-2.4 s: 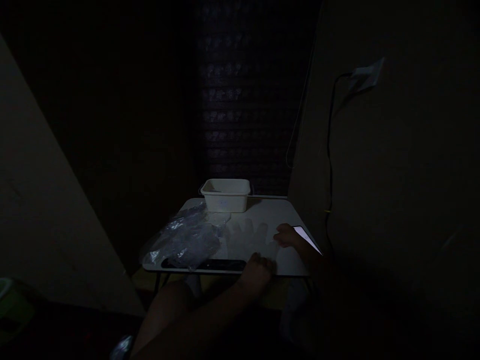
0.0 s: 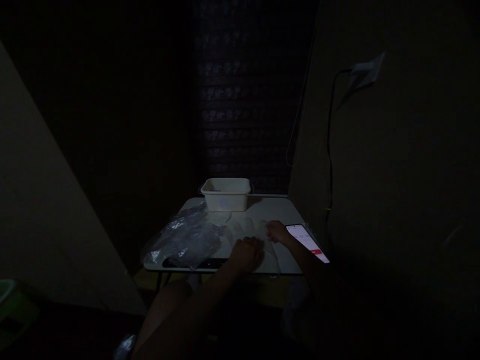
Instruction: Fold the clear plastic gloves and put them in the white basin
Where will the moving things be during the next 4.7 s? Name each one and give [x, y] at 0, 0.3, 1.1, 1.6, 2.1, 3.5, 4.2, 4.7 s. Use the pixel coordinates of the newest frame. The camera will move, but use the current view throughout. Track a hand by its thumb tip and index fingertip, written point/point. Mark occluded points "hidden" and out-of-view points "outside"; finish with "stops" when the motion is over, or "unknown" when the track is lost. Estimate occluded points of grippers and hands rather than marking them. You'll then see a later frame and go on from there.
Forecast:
left hand: [262, 253]/[260, 246] [263, 250]/[258, 241] [262, 248]/[258, 240] [261, 248]/[255, 241] [257, 244]/[251, 242] unknown
right hand: [267, 227]/[263, 230] [277, 243]/[273, 241] [271, 252]/[270, 243] [264, 246]/[267, 235] [263, 247]/[266, 236] [266, 244]/[266, 235] [261, 240]/[265, 226] [262, 244]/[262, 222]

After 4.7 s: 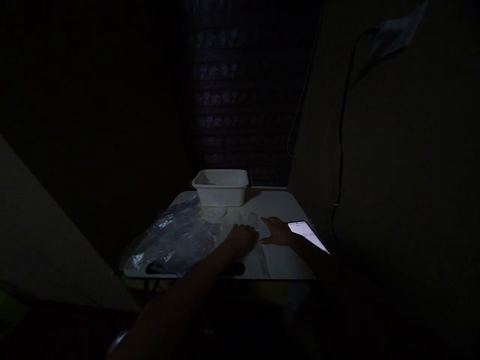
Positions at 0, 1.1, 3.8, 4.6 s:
left hand: [257, 239]/[253, 239] [255, 240]/[254, 237] [236, 239]/[237, 231] [243, 249]/[237, 234]
right hand: [261, 243]/[261, 218] [268, 268]/[259, 240] [262, 246]/[256, 246] [245, 243]/[246, 231]

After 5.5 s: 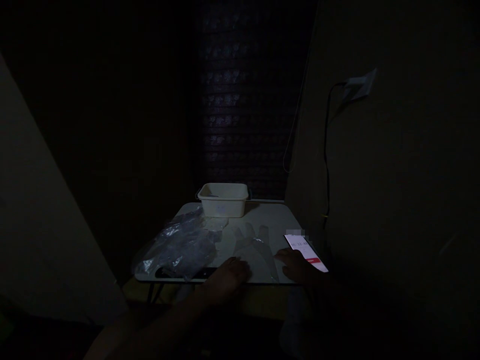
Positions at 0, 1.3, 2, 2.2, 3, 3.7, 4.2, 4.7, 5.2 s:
clear plastic glove: [253, 253] [249, 247] [248, 245] [249, 248] [251, 248] [251, 247] [251, 247] [253, 248] [257, 250]
left hand: [246, 289]/[254, 276] [232, 260]/[236, 258] [236, 256]/[234, 251] [233, 257]/[233, 250] [237, 256]/[233, 248] [235, 257]/[232, 248] [235, 258]/[232, 248] [237, 259]/[237, 252] [239, 258]/[241, 255]
right hand: [287, 268]/[272, 258] [265, 253]/[268, 260] [268, 251]/[266, 252] [268, 252]/[266, 248] [270, 252]/[270, 248] [271, 255]/[272, 249] [277, 255]/[275, 253] [275, 254]/[274, 258] [277, 253]/[275, 257]

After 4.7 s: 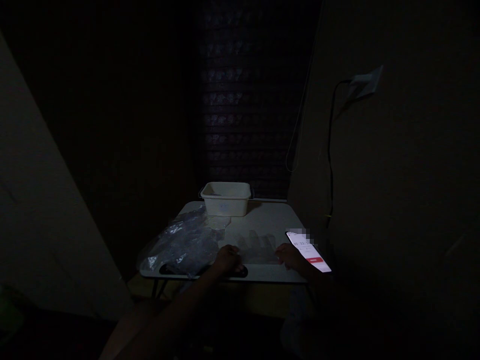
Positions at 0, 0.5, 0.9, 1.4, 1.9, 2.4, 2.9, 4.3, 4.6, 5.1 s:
clear plastic glove: [256, 247] [259, 249] [258, 250] [259, 250] [258, 245] [259, 248] [259, 247] [264, 249] [263, 249] [265, 238]
left hand: [239, 258]/[239, 250] [241, 256]/[243, 253] [242, 257]/[244, 255] [241, 253]/[240, 250] [261, 255]/[259, 243] [262, 258]/[248, 241] [261, 253]/[256, 241] [267, 262]/[266, 251] [267, 267]/[267, 267] [251, 235]/[253, 238]
right hand: [278, 253]/[277, 257] [279, 253]/[278, 256] [272, 245]/[275, 250] [276, 246]/[278, 248] [260, 250]/[257, 241] [264, 253]/[268, 241] [263, 253]/[261, 241] [269, 238]/[270, 228] [275, 232]/[273, 223] [288, 222]/[276, 224]

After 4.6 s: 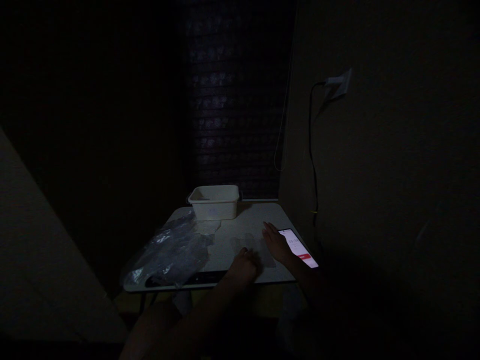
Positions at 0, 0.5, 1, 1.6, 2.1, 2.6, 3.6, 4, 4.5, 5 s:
clear plastic glove: [253, 250] [254, 239] [246, 252] [245, 241] [248, 250] [251, 256] [240, 256] [243, 255] stops
left hand: [258, 268]/[258, 269] [239, 237]/[241, 240] [232, 237]/[234, 242] [230, 242]/[233, 239] [231, 243]/[234, 244] [232, 249]/[234, 242] [240, 266]/[238, 251] [241, 265]/[235, 250] [243, 264]/[235, 249] [233, 256]/[231, 254]
right hand: [264, 232]/[263, 223] [276, 221]/[265, 225] [258, 242]/[256, 240] [261, 243]/[257, 237] [264, 243]/[260, 238] [268, 238]/[263, 234] [238, 264]/[239, 250] unknown

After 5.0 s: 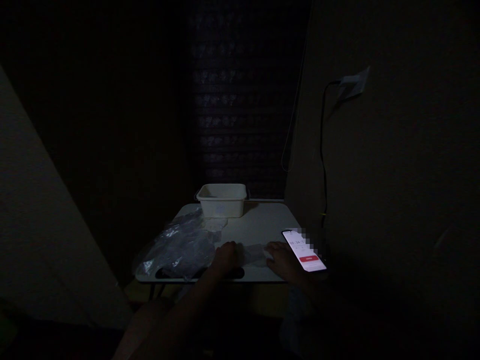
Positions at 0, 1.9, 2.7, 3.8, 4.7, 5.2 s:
left hand: [240, 254]/[238, 252] [248, 247]/[248, 241] [247, 247]/[249, 246] [244, 246]/[248, 244] [260, 281]/[248, 254] [268, 290]/[261, 254]

